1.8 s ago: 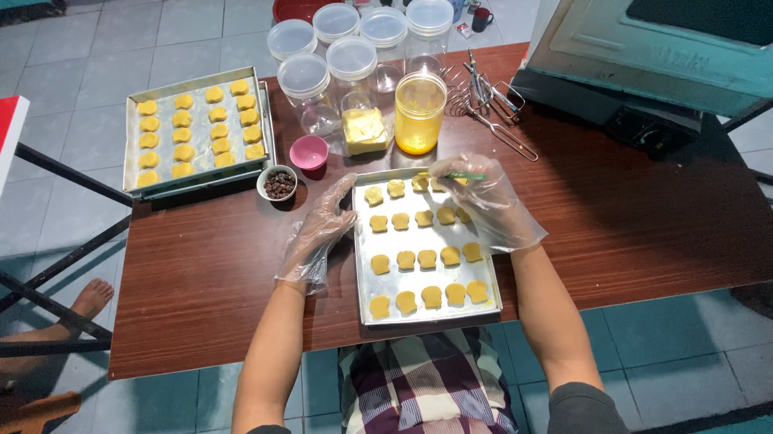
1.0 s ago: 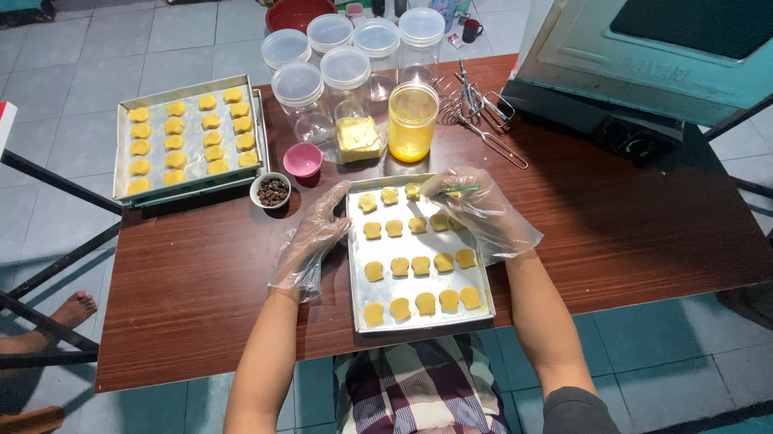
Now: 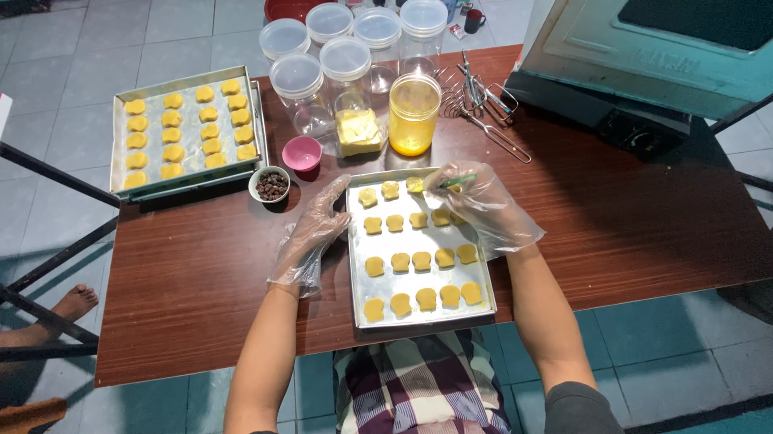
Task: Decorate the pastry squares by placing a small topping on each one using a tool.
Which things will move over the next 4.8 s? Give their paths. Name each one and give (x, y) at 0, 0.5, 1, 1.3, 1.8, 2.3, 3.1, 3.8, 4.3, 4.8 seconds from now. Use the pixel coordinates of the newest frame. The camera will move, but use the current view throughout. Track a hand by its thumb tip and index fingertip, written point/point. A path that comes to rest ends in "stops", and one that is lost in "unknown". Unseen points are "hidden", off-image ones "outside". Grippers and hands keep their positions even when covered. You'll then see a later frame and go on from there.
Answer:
right hand: (428, 193)/(429, 191) (421, 197)/(421, 195) (429, 195)/(430, 195) (431, 203)/(428, 200) (422, 194)/(421, 197) (423, 194)/(419, 193) (419, 194)/(417, 178) (417, 196)/(412, 193) (418, 191)/(419, 189) (413, 191)/(416, 182)

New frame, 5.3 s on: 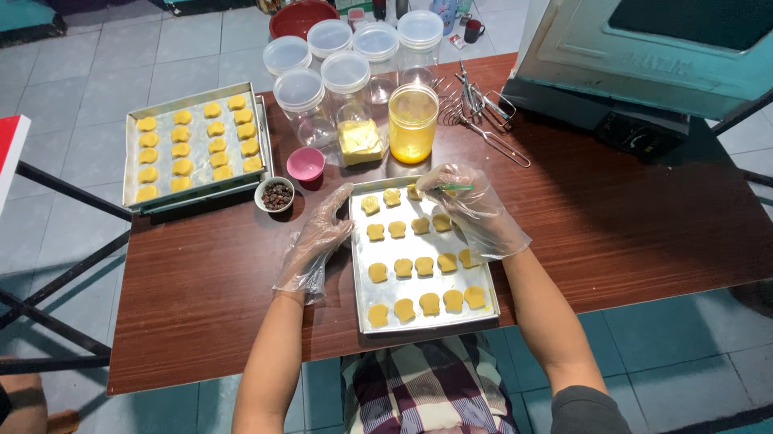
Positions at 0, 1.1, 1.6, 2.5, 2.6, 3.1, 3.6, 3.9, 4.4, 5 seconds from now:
right hand: (431, 187)/(422, 175) (417, 199)/(414, 190) (418, 200)/(414, 196) (416, 206)/(412, 200) (418, 204)/(415, 201) (414, 194)/(416, 194) (424, 195)/(427, 185) (411, 200)/(412, 192) (415, 199)/(412, 189) (424, 205)/(411, 189)

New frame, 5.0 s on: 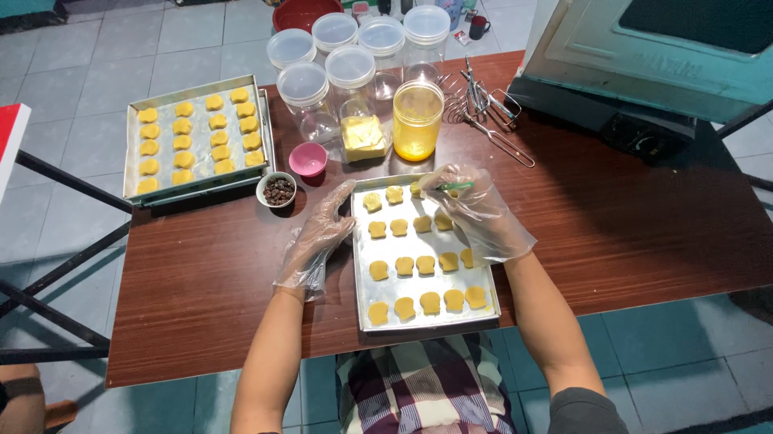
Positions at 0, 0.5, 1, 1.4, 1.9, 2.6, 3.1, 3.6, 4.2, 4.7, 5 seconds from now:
right hand: (428, 201)/(416, 185) (418, 201)/(417, 190) (417, 201)/(417, 190) (412, 197)/(414, 186) (418, 194)/(420, 191) (435, 174)/(431, 174) (425, 211)/(426, 201) (422, 197)/(421, 194) stops

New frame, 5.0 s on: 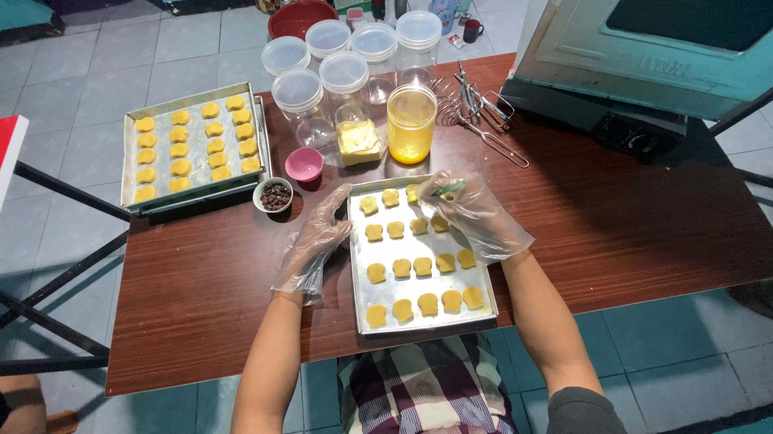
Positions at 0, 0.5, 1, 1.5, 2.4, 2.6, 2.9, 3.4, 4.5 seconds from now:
green-handled pastry brush: (440, 192) (445, 187) (440, 188) (440, 191) (454, 172) (448, 176) (447, 181) stops
right hand: (419, 203)/(413, 198) (417, 204)/(412, 192) (419, 208)/(412, 190) (415, 204)/(413, 188) (427, 174)/(434, 177) (418, 181)/(423, 179) (417, 184)/(419, 182) (413, 207)/(415, 205) (414, 195)/(413, 191)

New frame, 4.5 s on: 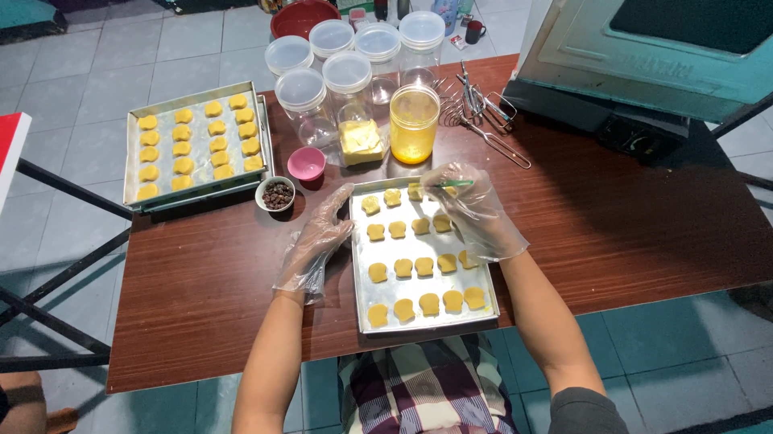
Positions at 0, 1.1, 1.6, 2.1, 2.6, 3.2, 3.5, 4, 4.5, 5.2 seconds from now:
right hand: (415, 194)/(414, 191) (428, 175)/(432, 175) (421, 176)/(433, 177) (415, 194)/(416, 189) (419, 182)/(424, 180) (427, 178)/(430, 178) (417, 193)/(418, 189) (416, 180)/(423, 179) (424, 175)/(428, 175) (419, 180)/(422, 178)

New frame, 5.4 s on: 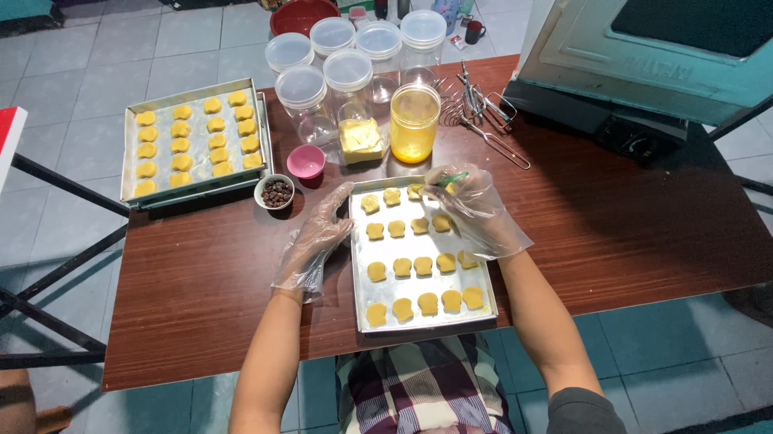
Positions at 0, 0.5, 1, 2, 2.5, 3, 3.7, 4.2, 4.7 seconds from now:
green-handled pastry brush: (443, 182) (434, 184) (447, 174) (450, 168) (445, 175) (439, 179) (436, 204) (444, 207) (444, 207)
right hand: (417, 186)/(421, 183) (414, 196)/(422, 190) (416, 175)/(424, 178) (422, 176)/(435, 169) (420, 176)/(424, 171) (418, 184)/(420, 181) (423, 203)/(422, 205) (435, 229)/(423, 216) (441, 231)/(430, 219)

